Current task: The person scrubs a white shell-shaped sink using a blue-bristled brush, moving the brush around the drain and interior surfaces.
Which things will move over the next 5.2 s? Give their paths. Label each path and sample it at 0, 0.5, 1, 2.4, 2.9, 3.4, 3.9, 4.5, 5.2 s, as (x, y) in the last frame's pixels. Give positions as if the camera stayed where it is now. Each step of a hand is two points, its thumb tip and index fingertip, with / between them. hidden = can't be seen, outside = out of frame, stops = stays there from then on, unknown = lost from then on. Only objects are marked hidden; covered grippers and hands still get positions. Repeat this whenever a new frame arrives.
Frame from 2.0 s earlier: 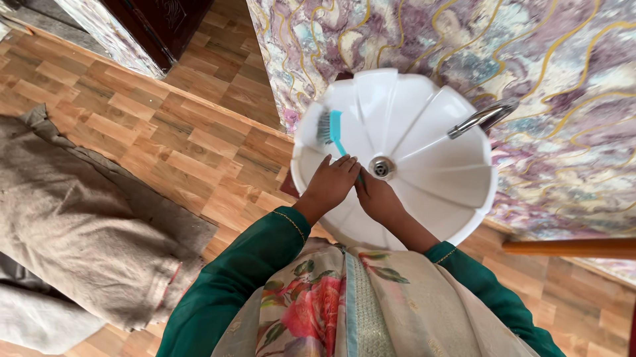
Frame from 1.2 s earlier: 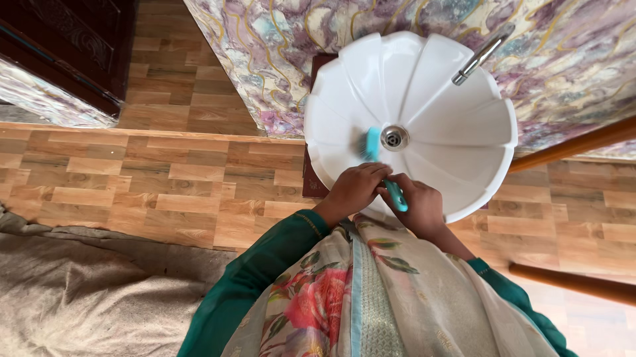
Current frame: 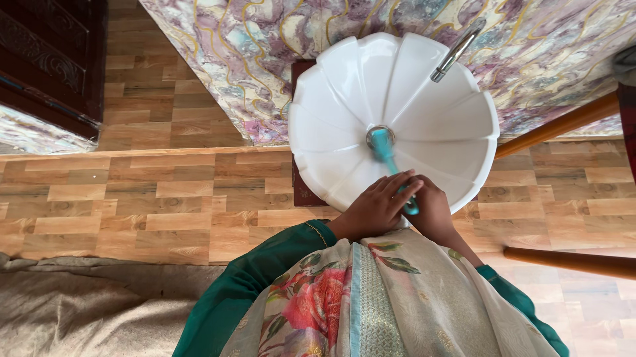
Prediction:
turquoise scrub brush: (392, 167) (373, 186) (395, 183) (385, 150) (398, 146) (400, 148) (400, 148) (400, 145) (423, 127)
left hand: (403, 214)/(422, 181) (415, 217)/(432, 197) (423, 228)/(441, 214) (407, 182)/(405, 168) (427, 168)/(427, 154) (433, 173)/(430, 157) (440, 163)/(441, 147) (420, 183)/(419, 167) (433, 178)/(434, 166)
right hand: (400, 204)/(404, 184) (408, 218)/(420, 192) (418, 216)/(420, 196) (383, 176)/(386, 161) (402, 166)/(403, 154) (407, 166)/(403, 154) (412, 160)/(407, 144) (405, 168)/(402, 158) (420, 154)/(422, 149)

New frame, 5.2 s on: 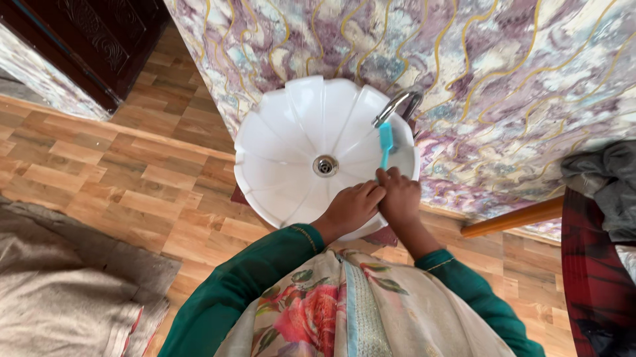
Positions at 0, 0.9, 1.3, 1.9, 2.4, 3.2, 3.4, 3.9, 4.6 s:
turquoise scrub brush: (385, 159) (370, 107) (362, 107) (333, 147) (331, 161) (349, 157) (346, 158) (335, 161) (314, 162)
left hand: (378, 206)/(380, 194) (356, 153)/(362, 144) (353, 153)/(356, 147) (338, 195)/(342, 185) (334, 205)/(336, 196) stops
right hand: (379, 185)/(382, 181) (366, 137)/(366, 121) (356, 146)/(355, 129) (331, 185)/(334, 162) (335, 199)/(334, 173) (338, 194)/(335, 174) (335, 195)/(334, 174) (333, 197)/(331, 174) (334, 199)/(327, 174)

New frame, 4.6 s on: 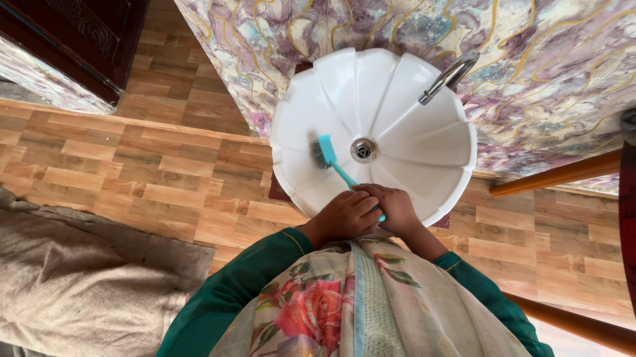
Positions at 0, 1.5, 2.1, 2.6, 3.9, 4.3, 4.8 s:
turquoise scrub brush: (344, 176) (362, 164) (361, 163) (347, 164) (341, 176) (353, 169) (339, 175)
right hand: (371, 211)/(358, 185) (367, 205)/(358, 178) (364, 199)/(356, 175) (362, 199)/(355, 175) (363, 208)/(357, 186) stops

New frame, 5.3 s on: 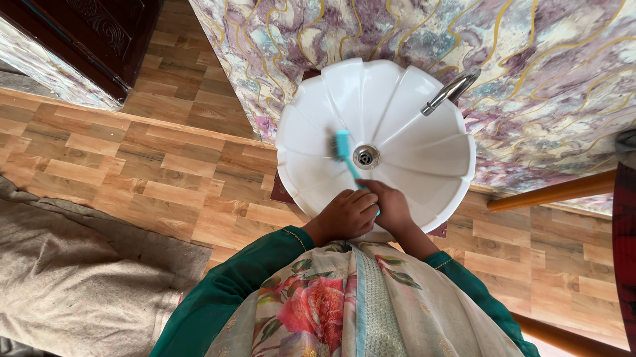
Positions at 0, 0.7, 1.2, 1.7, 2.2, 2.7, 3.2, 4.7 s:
turquoise scrub brush: (353, 171) (344, 173) (339, 175) (352, 176) (361, 168) (345, 177) (349, 181) (341, 180)

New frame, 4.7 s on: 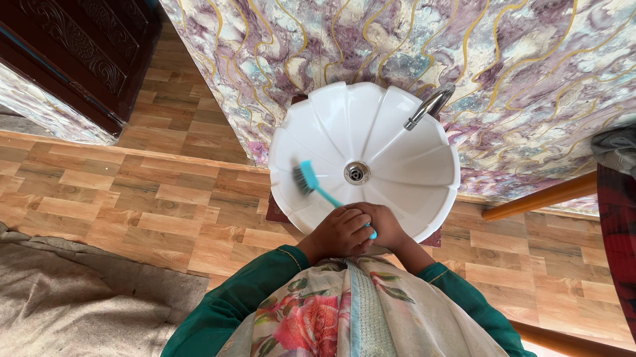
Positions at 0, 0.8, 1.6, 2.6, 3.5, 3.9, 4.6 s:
turquoise scrub brush: (329, 197) (357, 175) (334, 184) (337, 183) (344, 184) (336, 188) (324, 192)
left hand: (369, 237)/(369, 228) (360, 227)/(364, 215) (357, 228)/(361, 217) (353, 226)/(358, 214) (356, 228)/(355, 223) (357, 230)/(356, 223) (359, 233)/(361, 226)
right hand: (354, 231)/(346, 208) (360, 211)/(356, 187) (355, 217)/(344, 192) (345, 212)/(340, 190) (344, 214)/(341, 198) (344, 215)/(341, 197) (347, 222)/(339, 201)

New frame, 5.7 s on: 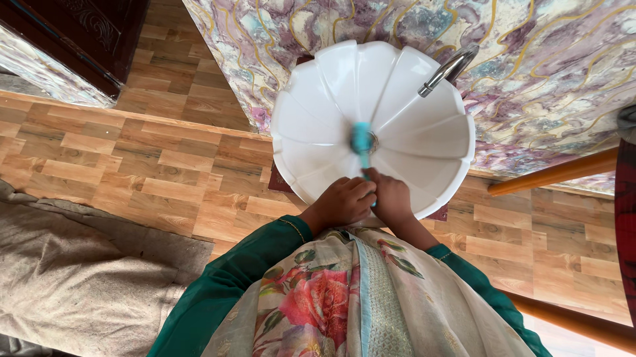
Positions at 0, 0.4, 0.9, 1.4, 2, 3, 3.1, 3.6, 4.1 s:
turquoise scrub brush: (365, 162) (376, 157) (358, 162) (381, 152) (368, 144) (394, 146) (384, 148) (400, 142) (419, 144)
left hand: (370, 208)/(371, 200) (368, 205)/(367, 198) (367, 207)/(369, 197) (365, 199)/(368, 188) (365, 190)/(368, 178) (369, 190)/(373, 177) stops
right hand: (364, 194)/(360, 173) (369, 188)/(368, 170) (366, 194)/(360, 174) (370, 187)/(366, 164) (366, 187)/(365, 159) (377, 178)/(374, 162) (375, 181)/(370, 165) (377, 176)/(376, 162) (379, 177)/(379, 166)

